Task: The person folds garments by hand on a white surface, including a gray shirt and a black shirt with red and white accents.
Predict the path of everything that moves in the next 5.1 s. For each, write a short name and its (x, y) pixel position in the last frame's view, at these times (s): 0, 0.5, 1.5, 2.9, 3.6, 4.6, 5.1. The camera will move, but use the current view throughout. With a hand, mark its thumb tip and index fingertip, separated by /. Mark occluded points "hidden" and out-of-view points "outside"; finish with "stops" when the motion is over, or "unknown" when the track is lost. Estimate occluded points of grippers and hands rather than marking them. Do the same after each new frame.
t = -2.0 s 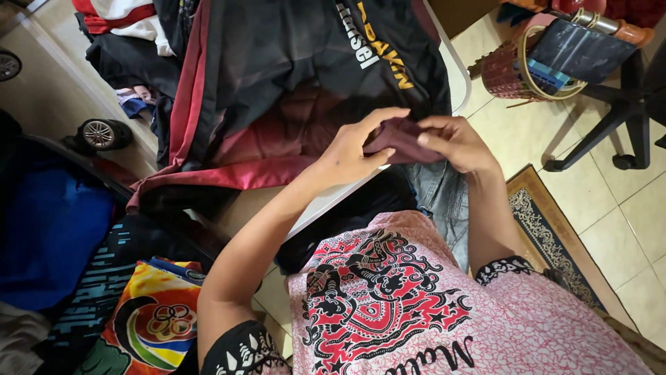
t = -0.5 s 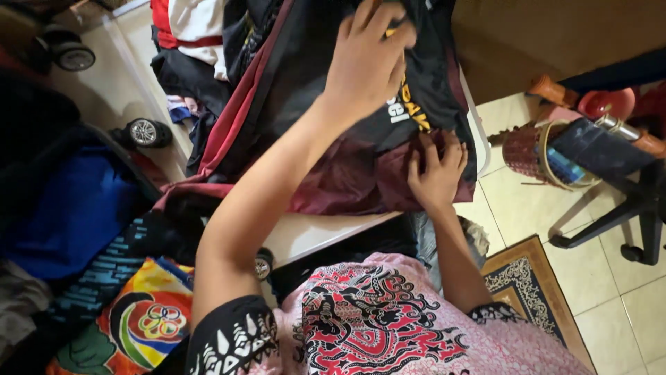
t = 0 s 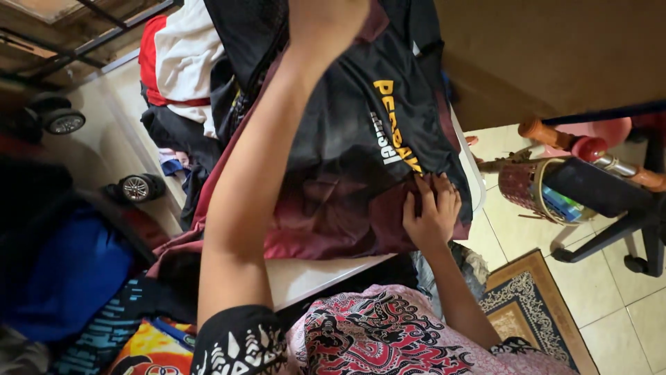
black and maroon jersey with pink hem: (349, 146) (339, 155) (343, 164) (324, 185) (313, 199) (267, 233) (273, 209)
right hand: (412, 193)/(420, 176) (411, 188)/(419, 171) (411, 193)/(420, 177) (411, 196)/(413, 181) (448, 231)/(452, 214) (264, 301)/(251, 277) (244, 277)/(236, 270)

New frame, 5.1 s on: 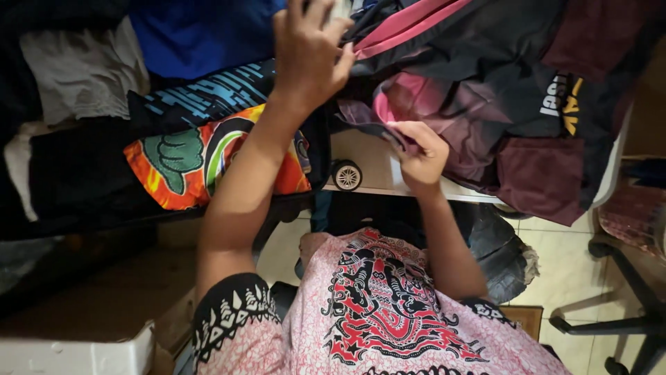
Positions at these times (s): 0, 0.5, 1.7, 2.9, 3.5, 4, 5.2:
black and maroon jersey with pink hem: (489, 89) (504, 81) (522, 89) (465, 93) (442, 147) (448, 121) (504, 123)
left hand: (348, 49)/(348, 24) (327, 80)/(325, 60) (399, 113)/(408, 95) (295, 17)/(300, 4) (283, 18)/(289, 34) (307, 47)/(325, 34) (431, 76)/(447, 75)
right hand: (389, 137)/(392, 125) (386, 148)/(383, 132) (407, 109)/(416, 104) (572, 222)/(582, 219) (650, 201)/(649, 192) (619, 91)/(632, 78) (370, 163)/(369, 130)

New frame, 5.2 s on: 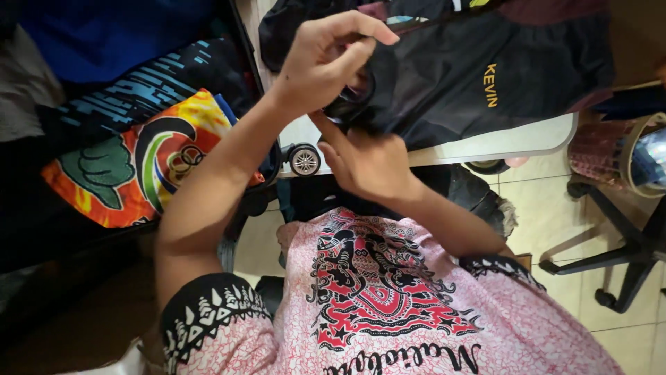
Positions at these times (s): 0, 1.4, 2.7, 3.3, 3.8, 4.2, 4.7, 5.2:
left hand: (370, 44)/(387, 40) outside/(308, 6) (313, 26)/(306, 27) (327, 60)/(314, 51) (318, 56)/(311, 53) (314, 41)/(312, 29) (323, 73)/(323, 61) (335, 52)/(333, 28)
right hand: (326, 148)/(317, 113) (347, 155)/(338, 137) (372, 158)/(387, 160) (432, 120)/(440, 123) (365, 170)/(360, 162) (361, 180)/(368, 172) (401, 102)/(421, 101) (422, 109)/(434, 105)

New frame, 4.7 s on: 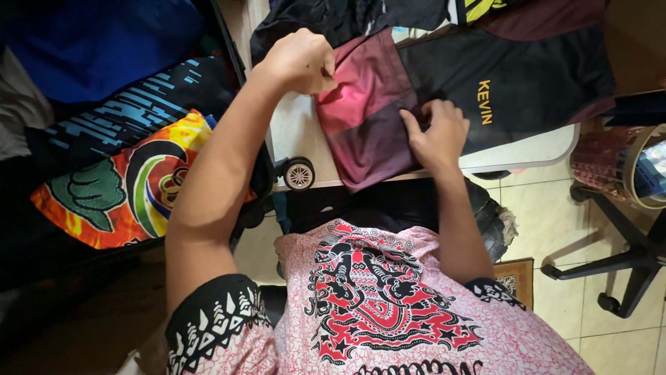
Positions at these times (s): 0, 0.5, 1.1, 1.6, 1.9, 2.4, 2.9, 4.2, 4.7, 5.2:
left hand: (329, 87)/(328, 75) (341, 67)/(339, 45) (350, 84)/(348, 67) (336, 90)/(333, 84) (338, 64)/(330, 58) (323, 60)/(327, 59) (326, 50)/(319, 41) (343, 75)/(330, 61) (342, 81)/(334, 69) (340, 84)/(334, 73)
right hand: (403, 114)/(423, 114) (424, 121)/(436, 117) (384, 78)/(405, 67) (427, 54)/(431, 60) (418, 47)/(427, 48) (335, 188)/(342, 176) (353, 152)/(363, 148) (413, 98)/(415, 100) (418, 95)/(416, 83) (406, 100)/(408, 100)

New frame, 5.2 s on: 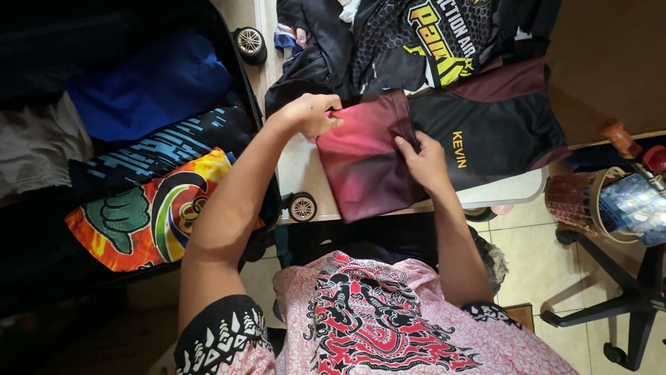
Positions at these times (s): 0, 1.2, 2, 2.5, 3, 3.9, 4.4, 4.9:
black and maroon jersey with pink hem: (439, 129) (442, 129) (440, 127) (439, 128) (432, 143) (434, 142) (450, 132) (449, 133)
left hand: (338, 125)/(333, 115) (334, 115)/(325, 105) (346, 74)/(327, 87) (345, 83)/(329, 84) (348, 76)/(329, 88) (347, 70)/(332, 92) (350, 76)/(333, 92) (347, 81)/(329, 94)
right hand: (398, 139)/(400, 139) (416, 137)/(417, 147) (432, 130)/(438, 113) (431, 149)/(446, 128) (427, 103)/(434, 103) (428, 104)/(441, 102) (424, 155)/(443, 152) (440, 152)/(457, 135)

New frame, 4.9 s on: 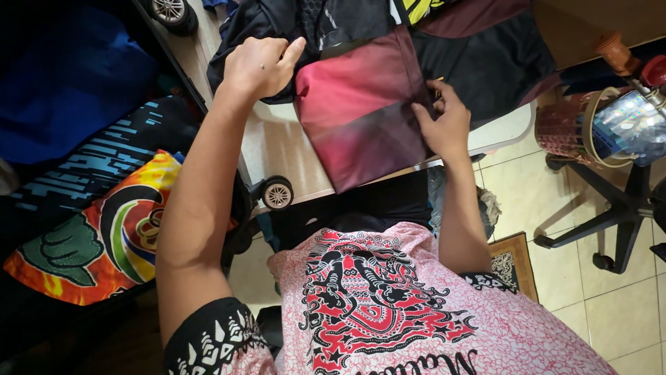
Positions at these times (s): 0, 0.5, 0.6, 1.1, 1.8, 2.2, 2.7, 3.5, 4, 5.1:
left hand: (299, 43)/(284, 63) (294, 78)/(303, 72) (301, 77)/(302, 73) (308, 75)/(303, 77) (311, 75)/(306, 78) (299, 74)/(296, 71) (305, 53)/(295, 49) (302, 55)/(292, 54) (295, 71)/(283, 65) (314, 84)/(304, 71)
right hand: (416, 106)/(432, 83) (415, 110)/(433, 86) (382, 137)/(386, 136) (332, 191)/(341, 187) (335, 192)/(334, 181) (337, 193)/(336, 182) (340, 182)/(335, 157) (397, 101)/(412, 103) (392, 107)/(409, 103) (403, 89)/(421, 86)

